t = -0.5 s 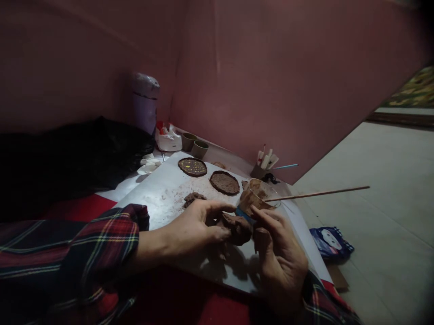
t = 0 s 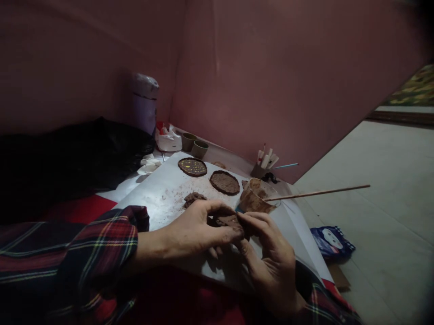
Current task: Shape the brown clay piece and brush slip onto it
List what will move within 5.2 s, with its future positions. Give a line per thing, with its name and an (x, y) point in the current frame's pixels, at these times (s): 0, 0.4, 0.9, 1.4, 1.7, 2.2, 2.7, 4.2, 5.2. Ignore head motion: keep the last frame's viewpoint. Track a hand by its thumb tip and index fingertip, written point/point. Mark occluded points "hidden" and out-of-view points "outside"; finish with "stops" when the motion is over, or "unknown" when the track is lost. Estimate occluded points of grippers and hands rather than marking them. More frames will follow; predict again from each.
brown clay piece: (230, 226) (233, 226) (229, 227) (232, 232) (233, 232) (235, 231) (234, 229) (229, 235) (231, 233)
left hand: (247, 233)/(242, 223) (237, 231)/(247, 221) (243, 232)/(243, 227) (239, 216)/(243, 230) (240, 216)/(244, 224) (247, 243)/(251, 226) (245, 226)/(240, 220) (238, 215)/(232, 220) (240, 219)/(236, 224)
right hand: (239, 234)/(238, 216) (243, 234)/(241, 217) (242, 235)/(239, 221) (243, 237)/(239, 223) (245, 224)/(240, 217) (247, 220)/(241, 219) (240, 233)/(237, 222) (237, 243)/(233, 226) (236, 239)/(233, 226)

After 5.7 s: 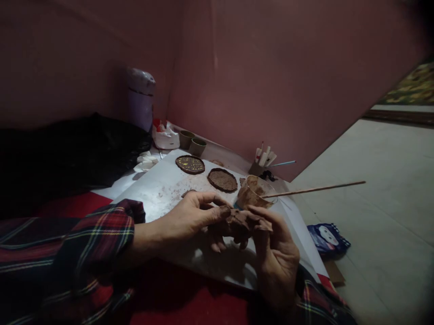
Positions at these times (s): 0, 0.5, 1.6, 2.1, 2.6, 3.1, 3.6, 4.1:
brown clay piece: (238, 223) (232, 218) (227, 221) (233, 218) (233, 219) (229, 217) (232, 217) (232, 219)
left hand: (237, 210)/(235, 214) (237, 219)/(241, 209) (237, 220)/(239, 221) (235, 207)/(237, 200) (240, 217)/(241, 215) (231, 215)/(235, 213) (233, 209)/(235, 211) (234, 213)/(237, 214)
right hand: (255, 224)/(249, 213) (239, 219)/(247, 205) (230, 230)/(233, 211) (236, 222)/(238, 209) (237, 222)/(239, 209) (238, 222)/(237, 208) (240, 221)/(240, 205) (237, 228)/(239, 205)

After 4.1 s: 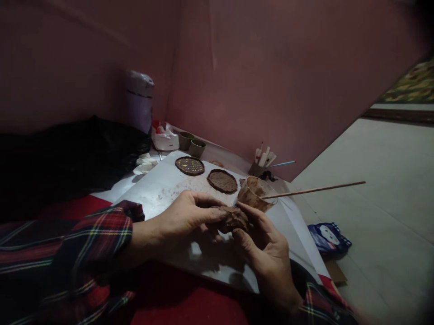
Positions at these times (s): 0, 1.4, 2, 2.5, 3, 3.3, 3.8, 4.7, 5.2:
brown clay piece: (231, 219) (234, 222) (229, 217) (228, 218) (232, 222) (229, 224) (224, 226) (228, 224) (228, 223)
left hand: (233, 213)/(236, 214) (233, 212)/(232, 220) (235, 221)/(227, 217) (231, 225)/(232, 215) (236, 226)/(232, 207) (241, 244)/(249, 216) (237, 242)/(243, 210) (239, 227)/(234, 214) (236, 218)/(232, 214)
right hand: (236, 228)/(238, 205) (235, 228)/(238, 208) (236, 223)/(238, 207) (237, 225)/(239, 208) (237, 225)/(235, 208) (238, 235)/(235, 204) (234, 246)/(234, 208) (230, 235)/(238, 209) (231, 233)/(233, 211)

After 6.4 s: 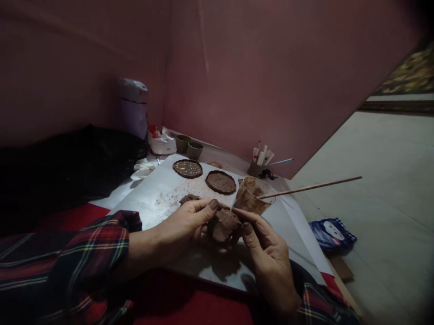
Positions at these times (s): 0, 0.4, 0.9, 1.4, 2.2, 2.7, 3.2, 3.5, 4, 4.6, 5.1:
left hand: (228, 209)/(235, 213) (231, 222)/(233, 219) (230, 235)/(230, 221) (230, 225)/(235, 208) (232, 221)/(235, 207) (231, 216)/(238, 215) (232, 227)/(234, 221) (232, 220)/(235, 214) (235, 226)/(238, 218) (230, 214)/(228, 221) (234, 217)/(240, 219)
right hand: (243, 222)/(233, 212) (244, 226)/(234, 216) (235, 233)/(234, 215) (236, 231)/(233, 215) (234, 228)/(231, 225) (241, 234)/(240, 222) (232, 236)/(231, 225) (234, 230)/(230, 224) (239, 224)/(232, 218) (230, 238)/(229, 221) (238, 224)/(233, 217)

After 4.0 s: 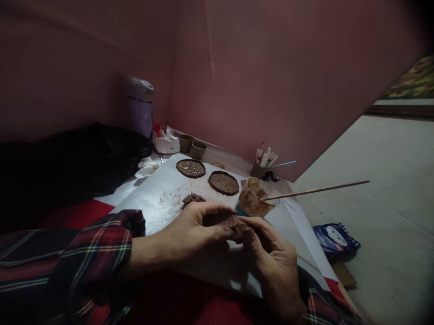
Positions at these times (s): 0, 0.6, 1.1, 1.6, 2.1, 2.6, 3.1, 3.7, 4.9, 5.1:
brown clay piece: (233, 228) (231, 228) (234, 228) (231, 227) (233, 225) (232, 226) (228, 221) (230, 228) (228, 228) (226, 228)
left hand: (240, 230)/(244, 221) (235, 217)/(232, 224) (240, 220)/(245, 222) (244, 229)/(240, 232) (239, 228)/(238, 208) (238, 226)/(239, 221) (237, 231)/(234, 198) (243, 235)/(242, 228) (234, 239)/(238, 231) (231, 240)/(239, 233)
right hand: (244, 228)/(236, 221) (234, 242)/(234, 225) (243, 228)/(237, 220) (243, 227)/(238, 219) (246, 223)/(239, 219) (254, 223)/(235, 220) (242, 224)/(235, 216) (247, 228)/(238, 219) (240, 236)/(236, 225) (238, 239)/(235, 227)

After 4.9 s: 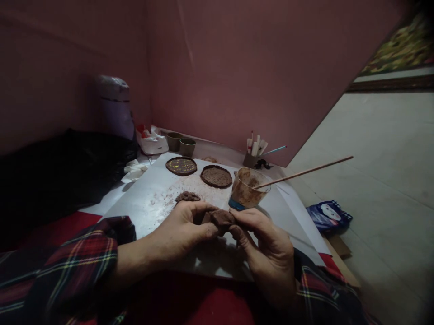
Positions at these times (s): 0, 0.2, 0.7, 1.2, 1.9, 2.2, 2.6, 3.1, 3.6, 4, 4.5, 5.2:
brown clay piece: (219, 221) (218, 222) (217, 219) (214, 219) (217, 221) (220, 222) (218, 226) (227, 225) (228, 227) (229, 230) stops
left hand: (226, 231)/(230, 223) (223, 233)/(230, 224) (222, 231)/(232, 205) (230, 226)/(226, 204) (227, 231)/(228, 201) (230, 234)/(232, 199) (230, 233)/(237, 210) (233, 243)/(235, 198) (227, 221)/(234, 212) (225, 212)/(238, 209) (225, 214)/(237, 209) (221, 208)/(231, 202)
right hand: (232, 228)/(227, 217) (230, 231)/(226, 219) (235, 234)/(226, 214) (237, 227)/(230, 214) (232, 232)/(230, 209) (226, 233)/(225, 211) (230, 234)/(227, 218) (235, 232)/(235, 218) (236, 236)/(233, 219) (236, 236)/(233, 224) (234, 234)/(231, 217) (225, 242)/(230, 211)

